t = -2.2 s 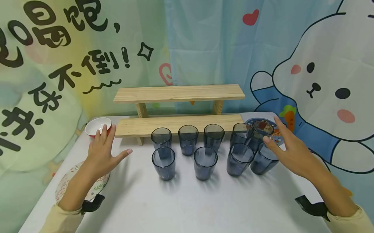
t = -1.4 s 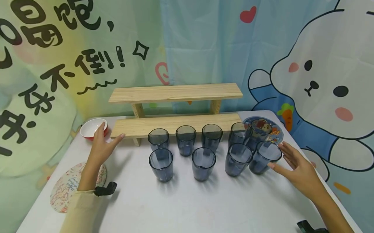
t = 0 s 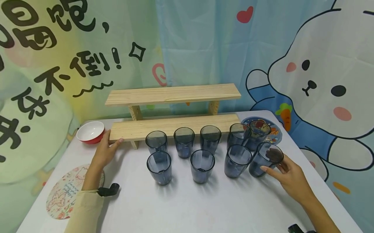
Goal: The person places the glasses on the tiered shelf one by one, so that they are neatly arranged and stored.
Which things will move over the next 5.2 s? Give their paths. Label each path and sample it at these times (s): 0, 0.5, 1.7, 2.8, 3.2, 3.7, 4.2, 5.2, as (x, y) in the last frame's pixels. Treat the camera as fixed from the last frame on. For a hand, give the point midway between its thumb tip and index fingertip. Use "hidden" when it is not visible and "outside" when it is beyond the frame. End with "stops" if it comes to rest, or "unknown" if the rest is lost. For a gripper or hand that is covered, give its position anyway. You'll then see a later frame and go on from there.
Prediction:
blue translucent glass: (266, 159) (277, 141) (237, 76) (231, 77) stops
right hand: (269, 156) (280, 140) (239, 79) (239, 72) (255, 84) (257, 136) (242, 154) (240, 153)

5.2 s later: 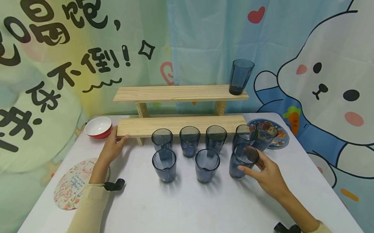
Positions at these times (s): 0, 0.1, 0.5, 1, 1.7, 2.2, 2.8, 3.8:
blue translucent glass: (243, 161) (244, 159) (246, 139) (234, 100) (219, 80) (217, 77) stops
right hand: (246, 155) (247, 152) (249, 135) (235, 96) (221, 79) (220, 71) (222, 71) (227, 132)

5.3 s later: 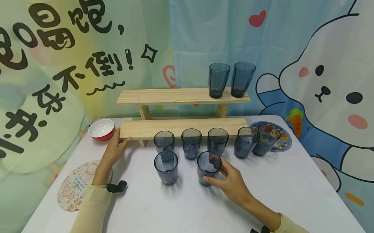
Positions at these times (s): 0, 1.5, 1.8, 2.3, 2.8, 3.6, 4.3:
blue translucent glass: (209, 168) (203, 97) (200, 87) (193, 82) stops
right hand: (211, 164) (205, 97) (202, 88) (195, 80) (196, 76) (198, 79) (192, 122)

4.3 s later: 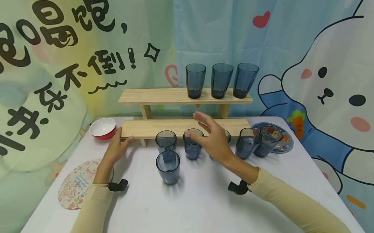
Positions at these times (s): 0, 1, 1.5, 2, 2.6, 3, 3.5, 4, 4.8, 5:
blue translucent glass: (168, 168) (168, 168) (168, 167) (170, 164) (164, 112) (165, 89) (168, 81) stops
right hand: (195, 122) (175, 163) (174, 162) (175, 160) (168, 109) (170, 85) (173, 74) (175, 74) (202, 97) (234, 103)

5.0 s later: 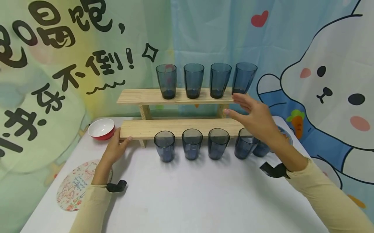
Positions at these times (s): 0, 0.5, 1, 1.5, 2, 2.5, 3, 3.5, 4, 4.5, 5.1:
blue translucent glass: (262, 148) (262, 148) (267, 141) (267, 141) (279, 129) (252, 109) (194, 104) (158, 101) (141, 88) (136, 81) (136, 82)
right hand: (232, 103) (281, 130) (270, 139) (270, 139) (281, 128) (254, 108) (198, 101) (162, 101) (148, 82) (143, 73) (142, 74)

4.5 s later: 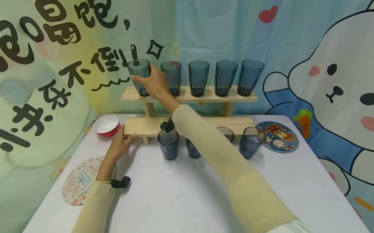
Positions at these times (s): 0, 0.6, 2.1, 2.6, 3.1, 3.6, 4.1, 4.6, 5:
blue translucent glass: (252, 142) (252, 142) (252, 142) (252, 142) (252, 142) (255, 145) (255, 146) (265, 123) (256, 117)
right hand: (147, 70) (146, 72) (160, 92) (247, 110) (262, 135) (256, 139) (255, 139) (259, 120) (254, 113)

